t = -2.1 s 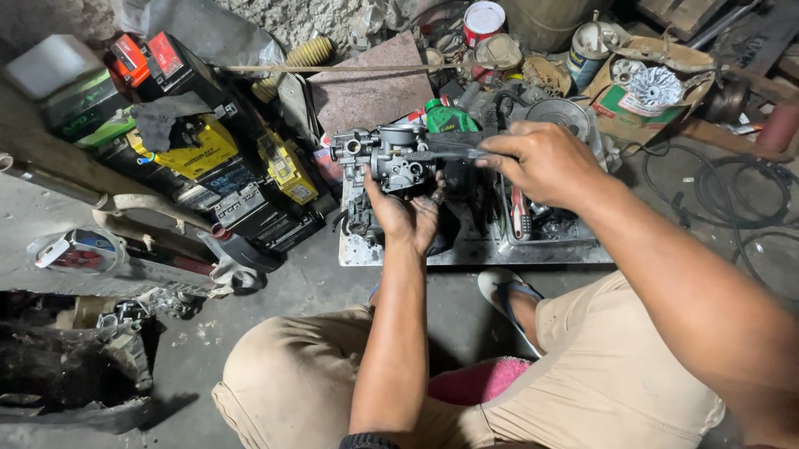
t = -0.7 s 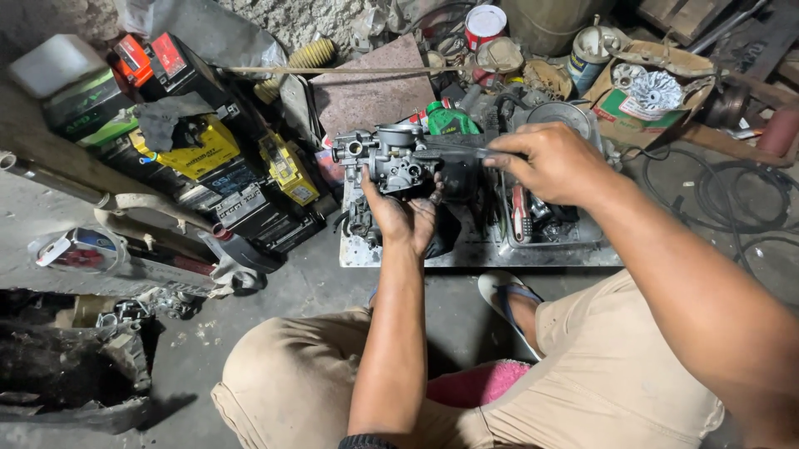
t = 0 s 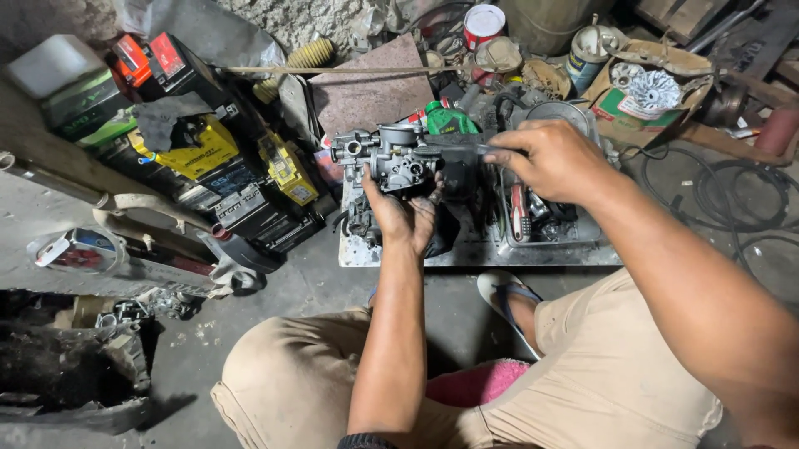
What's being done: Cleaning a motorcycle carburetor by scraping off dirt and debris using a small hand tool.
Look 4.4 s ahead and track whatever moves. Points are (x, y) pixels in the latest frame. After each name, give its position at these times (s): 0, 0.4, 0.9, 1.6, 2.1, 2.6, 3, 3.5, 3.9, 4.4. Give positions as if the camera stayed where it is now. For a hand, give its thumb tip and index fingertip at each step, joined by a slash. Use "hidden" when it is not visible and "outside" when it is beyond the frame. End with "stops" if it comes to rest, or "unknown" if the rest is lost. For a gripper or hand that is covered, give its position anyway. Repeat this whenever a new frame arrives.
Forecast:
right hand: (495, 154)/(491, 144) (495, 153)/(489, 147) (488, 159)/(482, 154) (486, 158)/(485, 148) (479, 166)/(476, 154) (492, 160)/(489, 150) stops

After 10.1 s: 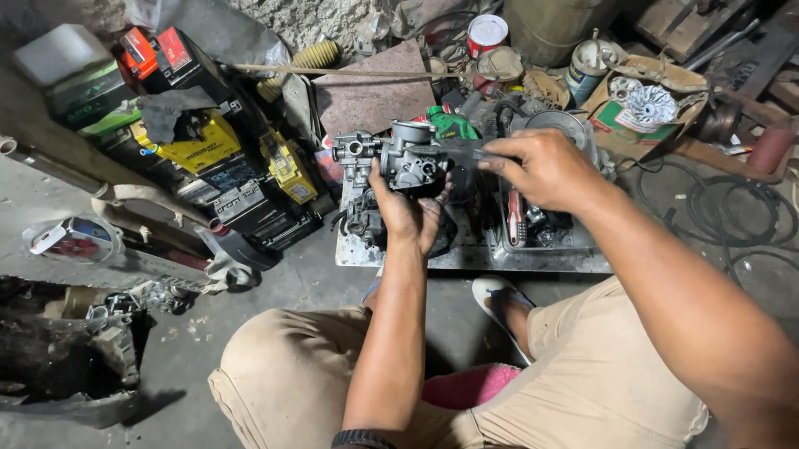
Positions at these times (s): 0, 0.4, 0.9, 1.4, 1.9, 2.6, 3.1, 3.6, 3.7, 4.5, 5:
left hand: (365, 154)/(415, 147) (362, 150)/(415, 142) (363, 154)/(416, 145) (366, 157)/(416, 148) (371, 156)/(417, 147) (366, 154)/(410, 147) (371, 155)/(412, 146) (372, 155)/(413, 151) (365, 156)/(408, 150) (382, 157)/(397, 153) (365, 153)/(399, 147)
right hand: (495, 162)/(486, 152) (494, 164)/(488, 150) (503, 162)/(497, 153) (499, 166)/(493, 159) (485, 170)/(484, 157) (497, 165)/(494, 150) (488, 164)/(485, 149) (489, 158)/(486, 143) (501, 155)/(497, 142) (495, 153)/(499, 137) (502, 187)/(495, 170)

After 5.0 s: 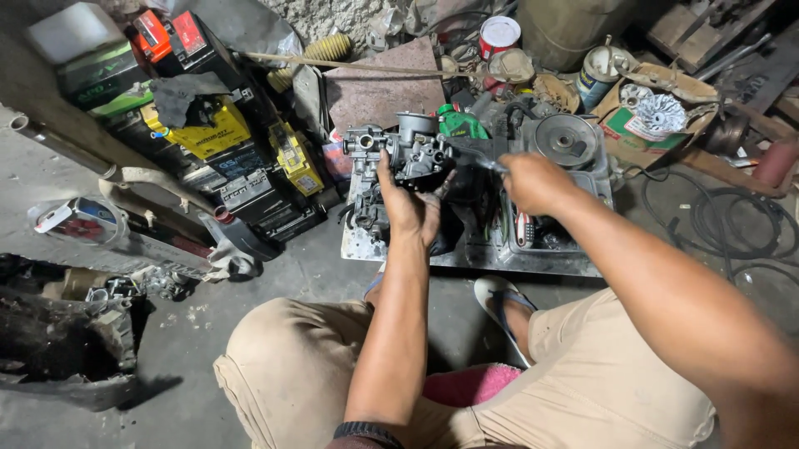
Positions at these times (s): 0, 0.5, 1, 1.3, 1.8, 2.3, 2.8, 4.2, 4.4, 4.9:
silver metal carburetor: (418, 152) (420, 148) (426, 147) (436, 149) (438, 152) (438, 154) (428, 149) (410, 137) (411, 136) (406, 129)
small gray cleaning brush: (487, 162) (490, 167) (480, 146) (480, 142) (485, 134) (470, 148) (464, 158) (460, 153) (470, 152) (467, 142)
left hand: (377, 144)/(410, 139) (376, 141)/(414, 134) (381, 140)/(419, 136) (386, 140)/(425, 139) (388, 139)/(431, 141) (395, 147)/(428, 146) (386, 147)/(416, 139) (391, 150)/(381, 155) (392, 148)/(380, 154) (419, 141)/(379, 134)
right hand: (511, 185)/(504, 167) (512, 178)/(504, 165) (497, 143)/(513, 141) (495, 139)/(515, 123) (504, 130)/(524, 121) (486, 146)/(511, 135) (481, 157)/(507, 143) (486, 153)/(496, 147) (500, 150)/(509, 145) (495, 146)/(508, 139)

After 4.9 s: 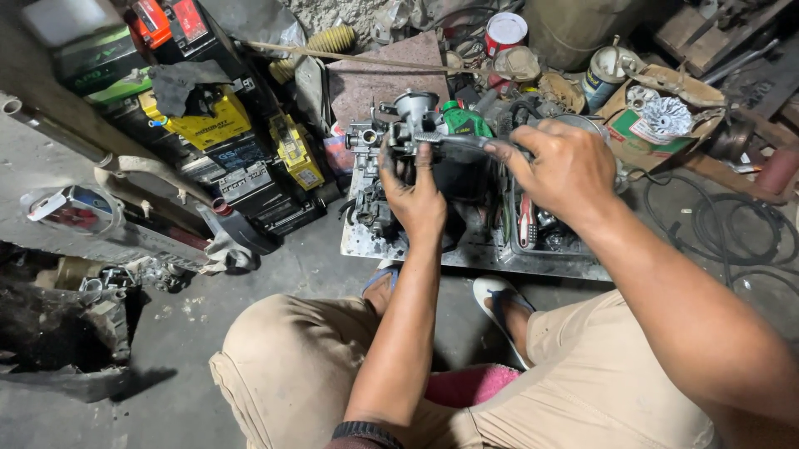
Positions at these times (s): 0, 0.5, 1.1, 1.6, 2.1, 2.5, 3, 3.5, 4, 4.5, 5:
silver metal carburetor: (413, 127) (420, 124) (428, 125) (422, 126) (421, 126) (425, 126) (443, 134) (442, 139) (437, 134) (430, 128) (433, 128)
small gray cleaning brush: (474, 142) (490, 122) (496, 109) (500, 112) (502, 112) (498, 113) (505, 114) (497, 116) (505, 114) (508, 113) (515, 107)
left hand: (426, 140)/(385, 131) (446, 150)/(410, 131) (452, 151)/(417, 131) (443, 151)/(408, 134) (438, 151)/(404, 135) (448, 153)/(413, 135) (475, 164)/(445, 138) (479, 167)/(456, 137) (463, 172)/(445, 139) (451, 160)/(417, 136) (419, 154)/(404, 138)
right hand: (504, 147)/(517, 140) (512, 128)/(540, 124) (521, 115)/(544, 115) (531, 123)/(542, 117) (537, 120)/(545, 115) (532, 121)/(541, 115) (536, 118)/(551, 114) (527, 123)/(546, 117) (530, 125)/(555, 111) (534, 123)/(560, 109) (542, 120)/(562, 109)

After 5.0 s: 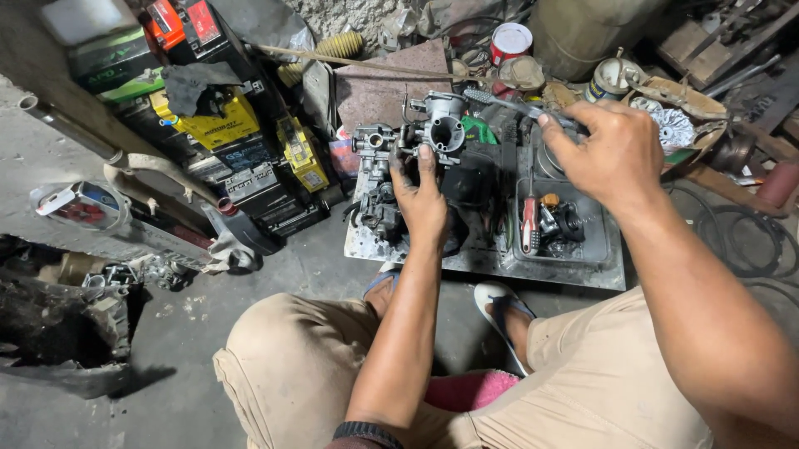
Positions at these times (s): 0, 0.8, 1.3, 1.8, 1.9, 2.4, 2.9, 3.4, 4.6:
silver metal carburetor: (439, 128) (428, 131) (422, 145) (426, 144) (424, 144) (418, 145) (419, 145) (426, 147) (427, 146)
small gray cleaning brush: (522, 109) (523, 112) (499, 157) (502, 179) (500, 188) (503, 174) (499, 160) (492, 131) (492, 127)
left hand: (425, 153)/(411, 138) (402, 136)/(389, 131) (383, 150)/(400, 138) (381, 140)/(411, 132) (379, 141)/(411, 131) (371, 142)/(407, 131) (374, 141)/(405, 133) (382, 147)/(417, 140) (385, 148)/(418, 139)
right hand: (549, 121)/(569, 110) (554, 121)/(563, 116) (523, 179)/(524, 158) (525, 187)/(523, 181) (524, 197)/(524, 192) (528, 181)/(524, 175) (525, 179)/(523, 166) (507, 131)/(527, 147) (511, 132)/(531, 135)

